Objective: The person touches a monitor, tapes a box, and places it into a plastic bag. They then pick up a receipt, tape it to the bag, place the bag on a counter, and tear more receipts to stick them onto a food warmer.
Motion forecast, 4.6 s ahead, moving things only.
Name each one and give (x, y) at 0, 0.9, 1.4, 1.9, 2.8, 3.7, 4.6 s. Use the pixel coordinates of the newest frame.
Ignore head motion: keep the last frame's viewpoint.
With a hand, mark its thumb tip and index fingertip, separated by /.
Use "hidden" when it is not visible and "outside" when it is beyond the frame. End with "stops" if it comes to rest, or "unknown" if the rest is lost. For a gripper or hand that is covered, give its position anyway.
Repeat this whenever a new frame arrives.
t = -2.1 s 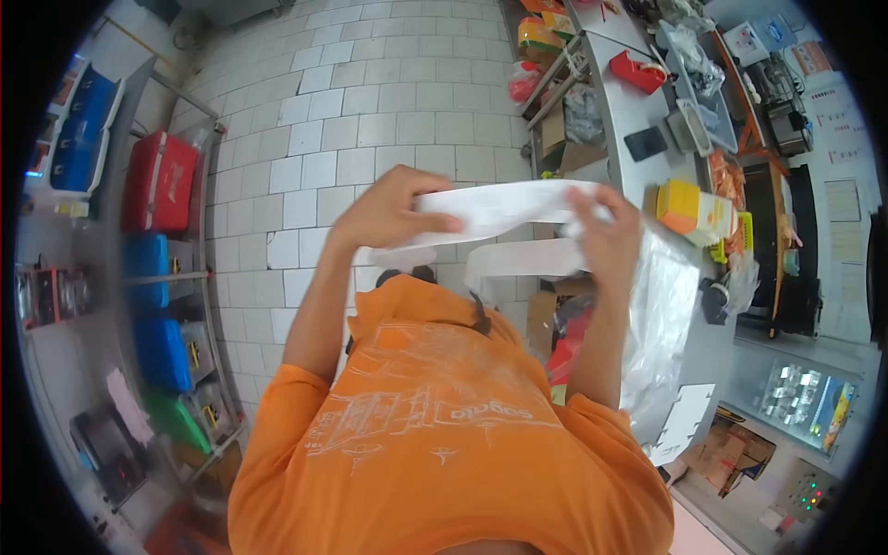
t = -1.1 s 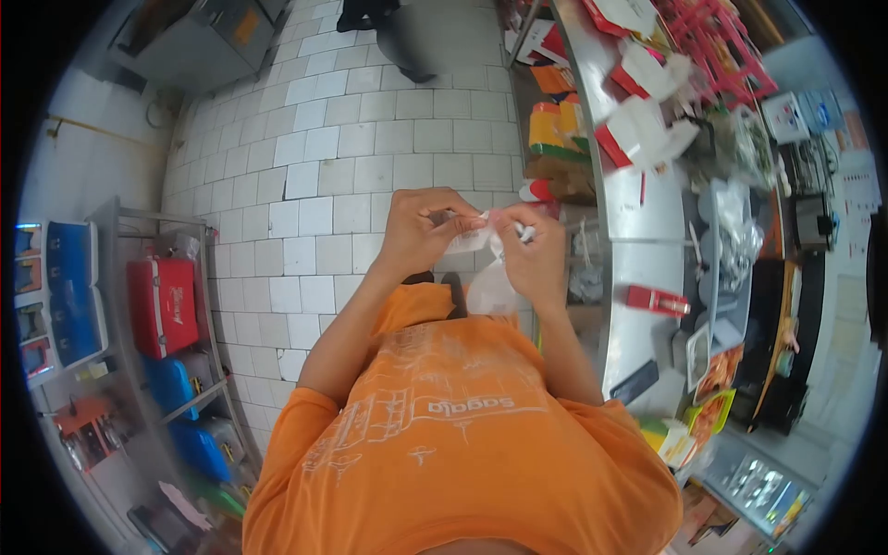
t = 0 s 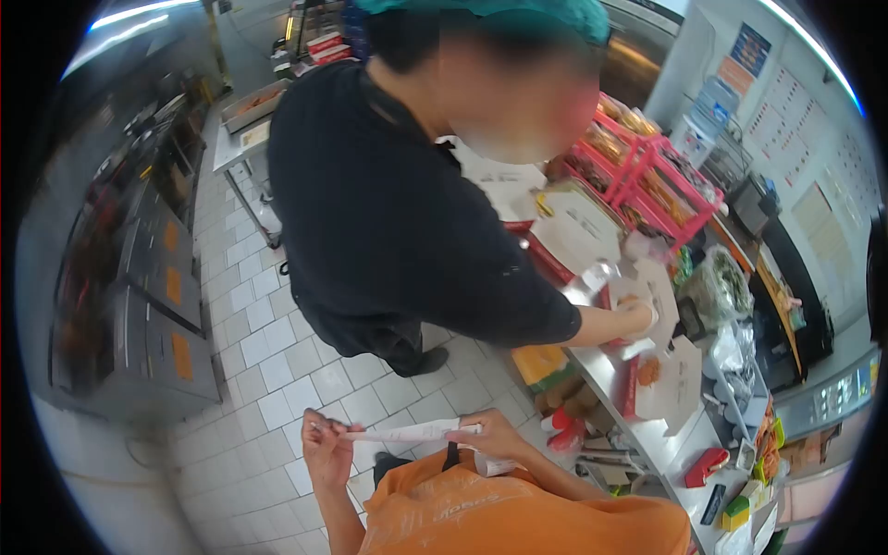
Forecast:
short curled receipt: (402, 433) (208, 304) (223, 213) (307, 117) (496, 4) stops
left hand: (325, 423)/(323, 424) (204, 293)/(203, 285) (214, 219)/(217, 214) (303, 117)/(310, 108) outside stops
right hand: (450, 432)/(456, 434) (412, 456)/(421, 460) unknown

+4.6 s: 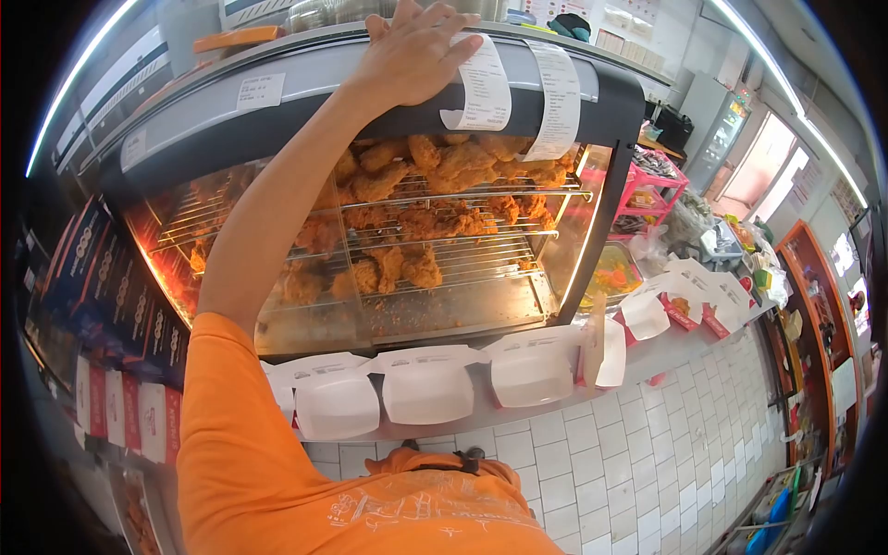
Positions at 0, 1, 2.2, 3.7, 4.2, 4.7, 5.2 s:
long receipt strip: hidden (547, 422) (546, 460) (523, 455) (546, 471) (564, 466) (577, 462)
printed order receipt: hidden hidden hidden (551, 361) (538, 388) (534, 452) (525, 451)
bunch of torn receipts: hidden hidden (574, 361) (499, 343) (504, 269) (578, 434) (574, 391)
left hand: (470, 40)/(474, 17) (566, 381)/(568, 366) (598, 337)/(619, 320) (557, 284)/(558, 265) (521, 289)/(511, 264) (578, 446)/(584, 430) (576, 431)/(575, 408)

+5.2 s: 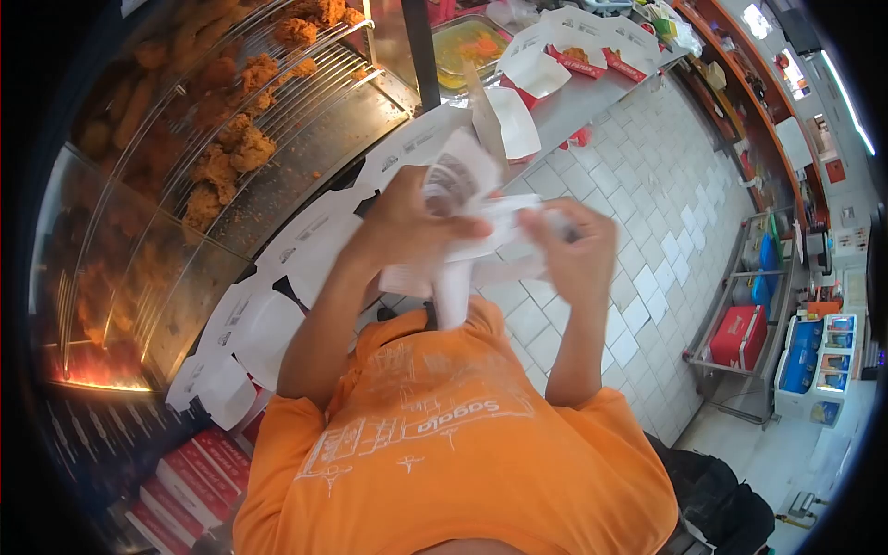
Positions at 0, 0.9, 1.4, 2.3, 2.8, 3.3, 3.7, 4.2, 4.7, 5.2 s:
long receipt strip: (516, 266) (482, 296) (493, 299) (474, 303) (470, 309) (465, 295) (374, 242) (383, 256) (423, 239) (421, 204)
printed order receipt: (454, 275) (98, 144) hidden hidden hidden hidden hidden hidden hidden hidden
bunch of torn receipts: (458, 173) hidden hidden hidden hidden (95, 202) (287, 147) (308, 192) (371, 167) (302, 139)
right hand: (537, 204)/(542, 208) (512, 194)/(515, 195) (516, 204)/(518, 205) (488, 219)/(491, 219) (484, 225)/(487, 227) (507, 230)/(501, 218) (391, 264)/(382, 237) (424, 225)/(428, 222) (476, 210)/(480, 211) (543, 178)/(551, 183)

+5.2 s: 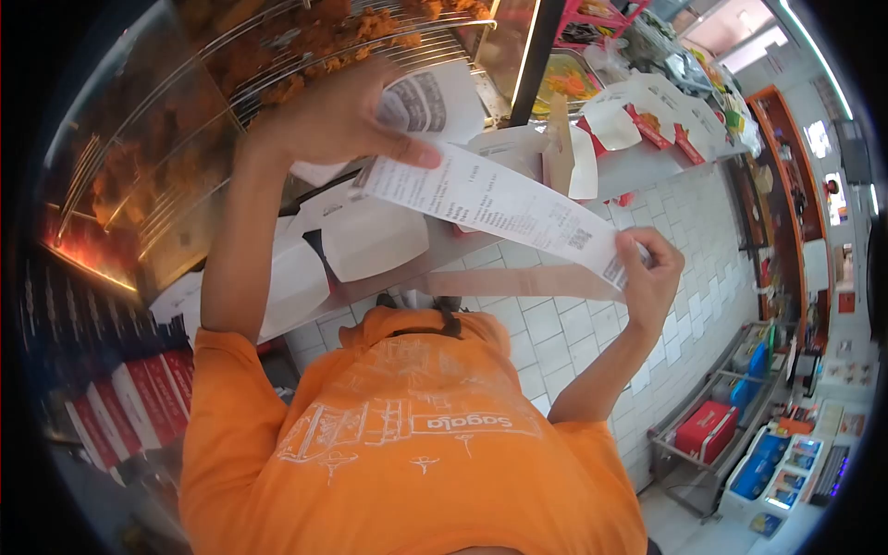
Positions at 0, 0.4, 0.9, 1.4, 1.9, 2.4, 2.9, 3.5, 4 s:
long receipt strip: (513, 211) (502, 202) (499, 209) (488, 231) (528, 300) (566, 294) (564, 275) (468, 284) (461, 303)
bunch of torn receipts: (430, 104) (428, 85) (424, 81) (433, 91) (539, 271) (582, 202) (460, 279) (454, 197) (432, 161)
left hand: (429, 165)/(412, 86) (429, 151)/(402, 87) (417, 133)/(398, 90) (403, 115)/(395, 73) (533, 256)/(548, 253) (607, 248)/(599, 223) (485, 240)/(502, 237) (432, 163)/(464, 149) (460, 199)/(435, 122)
right hand: (617, 228)/(619, 234) (622, 231)/(621, 240) (621, 238)/(619, 246) (601, 252)/(604, 255) (560, 295)/(561, 266) (583, 263)/(581, 263) (655, 209)/(640, 198) (495, 234)/(484, 235) (512, 252)/(527, 244)

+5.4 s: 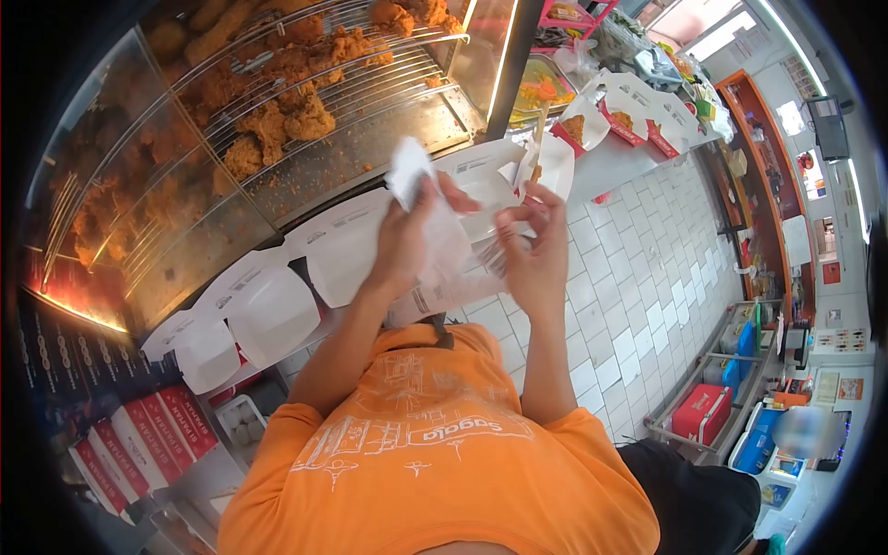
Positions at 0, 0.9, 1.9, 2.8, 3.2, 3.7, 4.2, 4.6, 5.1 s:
long receipt strip: (465, 284) (418, 308) (477, 331) (511, 304) (550, 297) (525, 307) (484, 320) (483, 328) (478, 329)
bunch of torn receipts: (419, 194) (426, 155) (290, 81) (504, 246) (487, 218) (350, 153) hidden hidden hidden
long printed order receipt: hidden (465, 234) (438, 173) (476, 288) (469, 290) (471, 233) (204, 106) hidden hidden
left hand: (442, 179)/(467, 177) (451, 225)/(447, 157) (343, 70)/(321, 70) (506, 261)/(502, 241) (517, 249)/(506, 233) (386, 216)/(379, 177) unknown
right hand: (497, 214)/(529, 187) (474, 308)/(439, 237) (522, 269)/(504, 273) (527, 260)/(523, 259) (562, 237)/(554, 239) (594, 237)/(588, 245) (532, 240)/(533, 242) (532, 247)/(534, 248) (516, 244)/(517, 247)

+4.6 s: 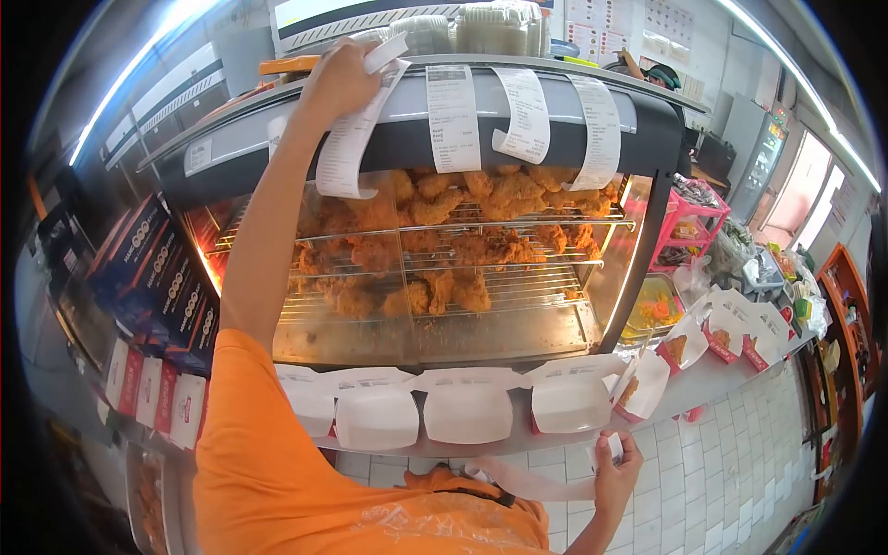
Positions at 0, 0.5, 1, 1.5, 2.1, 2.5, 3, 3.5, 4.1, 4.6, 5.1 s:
long receipt strip: (544, 484) (539, 486) (537, 489) (535, 488) (497, 443) hidden hidden hidden (499, 412) (531, 438) (532, 441)
bunch of torn receipts: (386, 53) (393, 68) (406, 65) (396, 63) (371, 394) (346, 418) (324, 384) (414, 404) (386, 331) (378, 42) (391, 61)
long printed order receipt: (350, 136) (392, 140) (401, 136) (402, 185) (402, 185) (407, 332) (395, 422) (415, 437) (437, 380) (371, 142) (383, 149)
left hand: (374, 66)/(380, 40) (383, 70)/(388, 54) (395, 71)/(394, 54) (396, 66)/(395, 42) (385, 393)/(380, 383) (360, 411)/(357, 405) (350, 389)/(353, 385) (425, 435)/(440, 421) (423, 352)/(418, 332) (385, 64)/(384, 41) (399, 61)/(391, 55)
right hand: (600, 435)/(602, 437) (590, 432)/(591, 434) (588, 435)/(588, 438) (590, 433)/(588, 437) (503, 416)/(505, 395) (423, 340)/(438, 328) (456, 416)/(451, 407) (445, 458)/(434, 451) (472, 412)/(477, 393) (517, 426)/(524, 416) (516, 429)/(523, 419)

